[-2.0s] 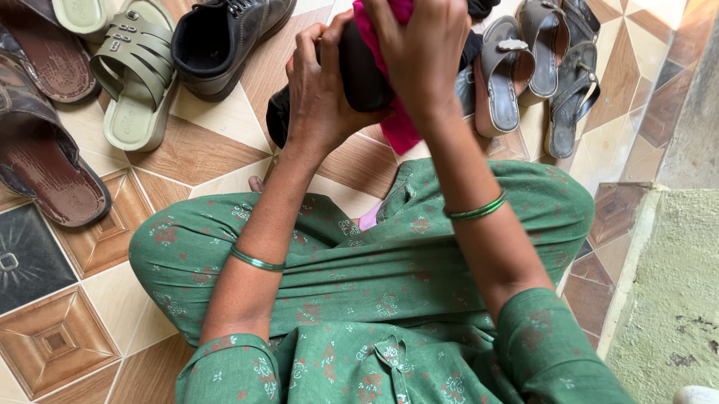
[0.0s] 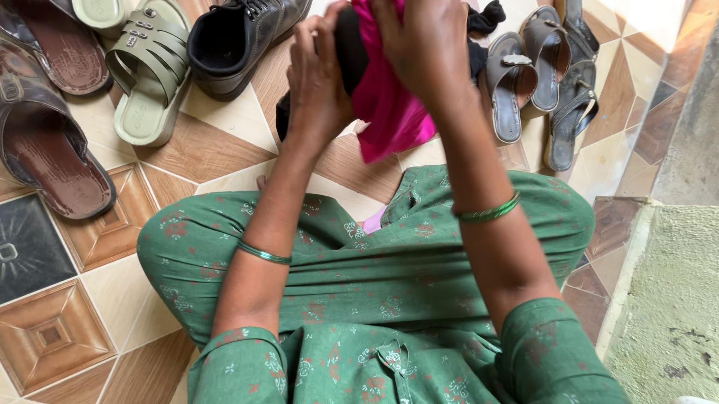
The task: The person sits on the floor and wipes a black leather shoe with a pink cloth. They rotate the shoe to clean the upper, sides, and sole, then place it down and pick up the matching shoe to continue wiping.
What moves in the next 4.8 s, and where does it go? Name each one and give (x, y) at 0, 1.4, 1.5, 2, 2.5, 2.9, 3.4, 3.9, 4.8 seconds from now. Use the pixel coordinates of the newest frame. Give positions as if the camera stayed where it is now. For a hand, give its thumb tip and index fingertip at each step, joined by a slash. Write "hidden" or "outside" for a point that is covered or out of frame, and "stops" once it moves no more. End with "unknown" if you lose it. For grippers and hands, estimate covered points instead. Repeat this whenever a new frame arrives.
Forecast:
black leather shoe: (346, 58) (323, 47) (327, 47) (325, 48) (335, 49) (339, 51) (319, 44) (318, 48) (309, 45)
pink cloth: (391, 95) (366, 115) (365, 114) (366, 111) (363, 110) (372, 83) (355, 121) (358, 109) (355, 104)
left hand: (365, 88)/(339, 2) (355, 74)/outside (350, 75)/outside (349, 76)/outside (358, 79)/outside (363, 79)/outside (347, 72)/outside (344, 66)/outside (337, 56)/outside
right hand: outside (369, 71)/(365, 53) (368, 63)/(366, 46) (366, 49)/(369, 35) (379, 58)/(374, 36) (363, 1)/outside (364, 67)/(363, 54) (358, 62)/(357, 50) (350, 45)/(349, 25)

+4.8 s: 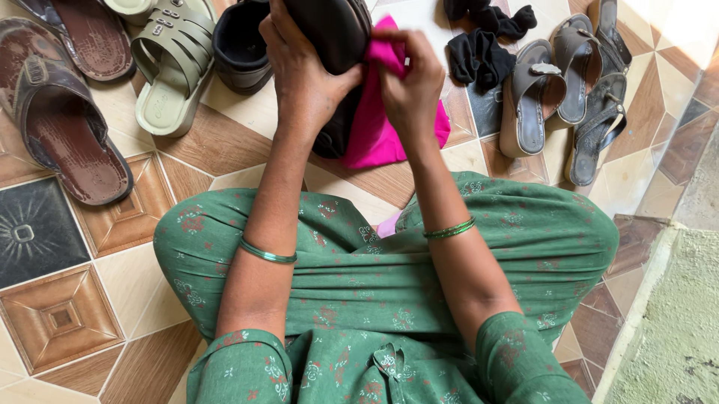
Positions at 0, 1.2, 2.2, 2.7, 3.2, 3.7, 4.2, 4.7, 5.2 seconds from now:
black leather shoe: (335, 50) (344, 54) (351, 60) (357, 55) (351, 57) (350, 57) (355, 59) (355, 60) (363, 60)
pink cloth: (376, 112) (377, 108) (380, 105) (371, 142) (368, 138) (373, 129) (399, 117) (411, 118) (411, 120)
left hand: (361, 63)/outside (369, 70)/outside (362, 81)/(348, 13) (378, 81)/outside (373, 77)/outside (374, 73)/outside (375, 78)/outside (375, 79)/(305, 0) (384, 84)/outside
right hand: (377, 53)/(378, 33) (382, 44)/(383, 29) outside (394, 72)/(397, 68) (387, 73)/(392, 68) (387, 61)/(391, 50) (440, 68)/(424, 71) (464, 74)/(462, 70) (451, 61)/(440, 53)

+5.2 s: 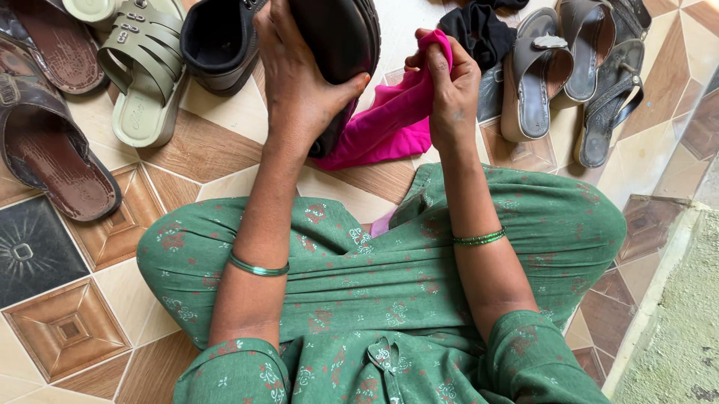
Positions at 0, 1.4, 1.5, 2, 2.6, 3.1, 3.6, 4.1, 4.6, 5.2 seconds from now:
black leather shoe: (337, 54) (354, 60) (346, 52) (329, 43) (327, 41) (316, 40) (315, 38) (310, 40) (311, 39) (293, 36)
pink cloth: (393, 114) (379, 110) (372, 100) (370, 119) (388, 116) (389, 101) (383, 93) (378, 89) (384, 113) (375, 106)
left hand: (363, 77)/outside (378, 90)/outside (374, 84)/outside (356, 62)/outside (352, 58)/outside (344, 53)/outside (344, 51)/outside (342, 53)/outside (341, 49)/outside (333, 27)/outside
right hand: (432, 48)/(420, 40) outside outside (377, 53)/(380, 45) (374, 70)/(377, 59) (368, 52)/(367, 34) (368, 41)/(366, 27) (364, 33)/(364, 11) (364, 66)/(361, 49) (344, 73)/(334, 59)

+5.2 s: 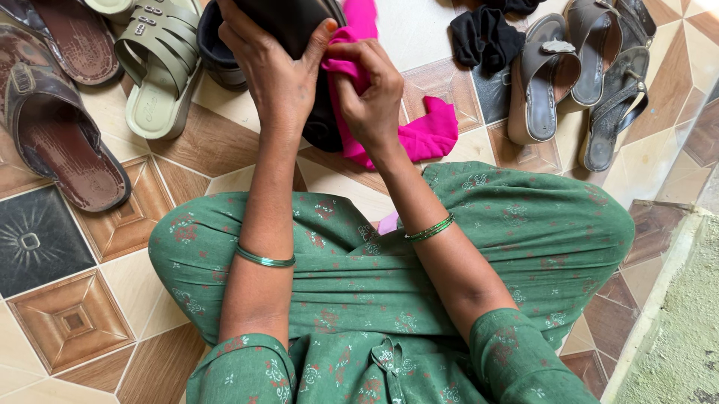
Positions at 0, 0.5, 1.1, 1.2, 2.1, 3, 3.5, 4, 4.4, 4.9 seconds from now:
black leather shoe: (294, 39) (304, 37) (361, 43) (369, 47) (331, 37) (354, 71) (341, 59) (345, 62) (342, 58) (343, 47)
pink cloth: (376, 112) (382, 122) (406, 87) (413, 86) (376, 116) (400, 98) (386, 125) (386, 125) (416, 53) (431, 109)
left hand: (335, 31)/outside (339, 31)/outside (384, 82)/outside (387, 90)/outside (375, 58)/outside (382, 120)/outside (370, 104)/outside (372, 107)/outside (369, 98)/outside (385, 68)/outside
right hand: (345, 78)/(336, 64) (365, 65)/(362, 49) outside outside (385, 57)/(385, 59) outside (377, 118)/(384, 62) (393, 75)/(390, 49) (443, 40)/(427, 43) (445, 64)/(446, 45)

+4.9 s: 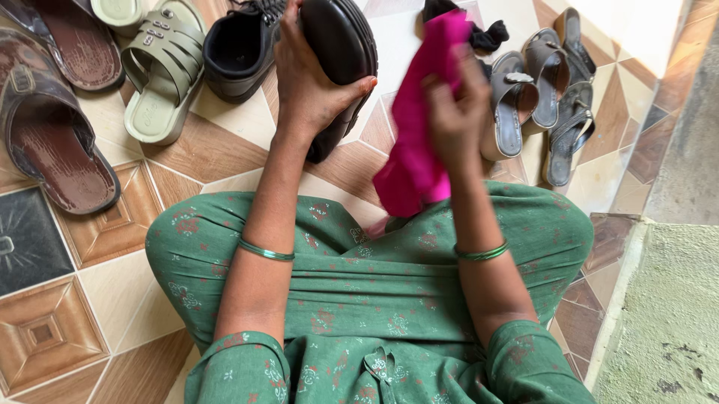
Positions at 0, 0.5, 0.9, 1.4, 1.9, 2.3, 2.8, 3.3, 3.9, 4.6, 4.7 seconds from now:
black leather shoe: (339, 62) (335, 58) (334, 56) (340, 53) (335, 56) (336, 57) (341, 57) (315, 61) (319, 72) (310, 73) (309, 72)
pink cloth: (419, 118) (367, 91) (370, 108) (372, 104) (371, 115) (369, 102) (381, 76) (366, 134) (360, 153) (362, 168) (359, 158)
left hand: (376, 83)/outside (372, 68)/(292, 1) (374, 63)/outside (366, 76)/outside (362, 73)/outside (367, 75)/outside (367, 81)/outside (341, 71)/(247, 6) (335, 72)/(240, 20) (323, 70)/(226, 25) (323, 70)/(226, 30)
right hand: (431, 79)/(432, 63) (376, 61)/(375, 22) (378, 68)/(379, 35) (386, 57)/(386, 35) (377, 74)/(376, 52) (376, 73)/(377, 46) (380, 16)/outside (367, 109)/(363, 81) (362, 125)/(365, 93) (359, 139)/(362, 105) (355, 132)/(357, 94)

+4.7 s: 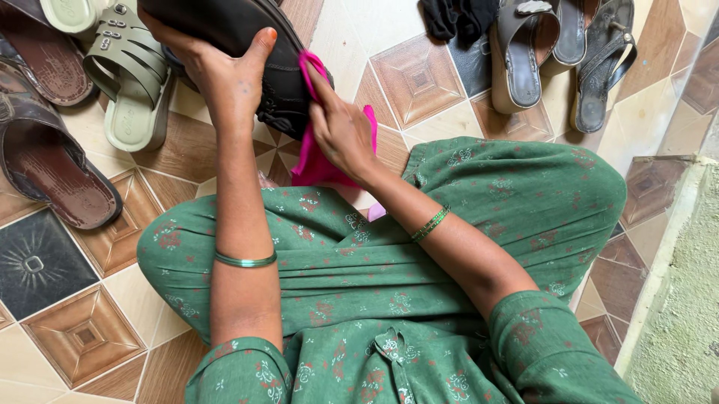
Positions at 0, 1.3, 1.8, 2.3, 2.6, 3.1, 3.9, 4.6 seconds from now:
black leather shoe: (253, 47) (229, 34) (233, 29) (235, 53) (250, 44) (243, 40) (236, 41) (247, 56)
pink cloth: (324, 137) (302, 124) (302, 124) (294, 129) (331, 134) (321, 133) (315, 129) (313, 139)
left hand: (269, 42)/(146, 16) (276, 28)/(142, 4) (285, 48)/(152, 4) (288, 76)/(173, 37) (300, 65)/(184, 29) (292, 67)/(167, 26) (286, 60)/(161, 28) (291, 70)/(166, 21)
right hand: (317, 107)/(312, 63) (304, 87)/(309, 36) (308, 86)/(313, 35) (293, 83)/(275, 27) (333, 99)/(330, 65) (323, 96)/(323, 54) (321, 93)/(314, 47) (321, 89)/(299, 45)

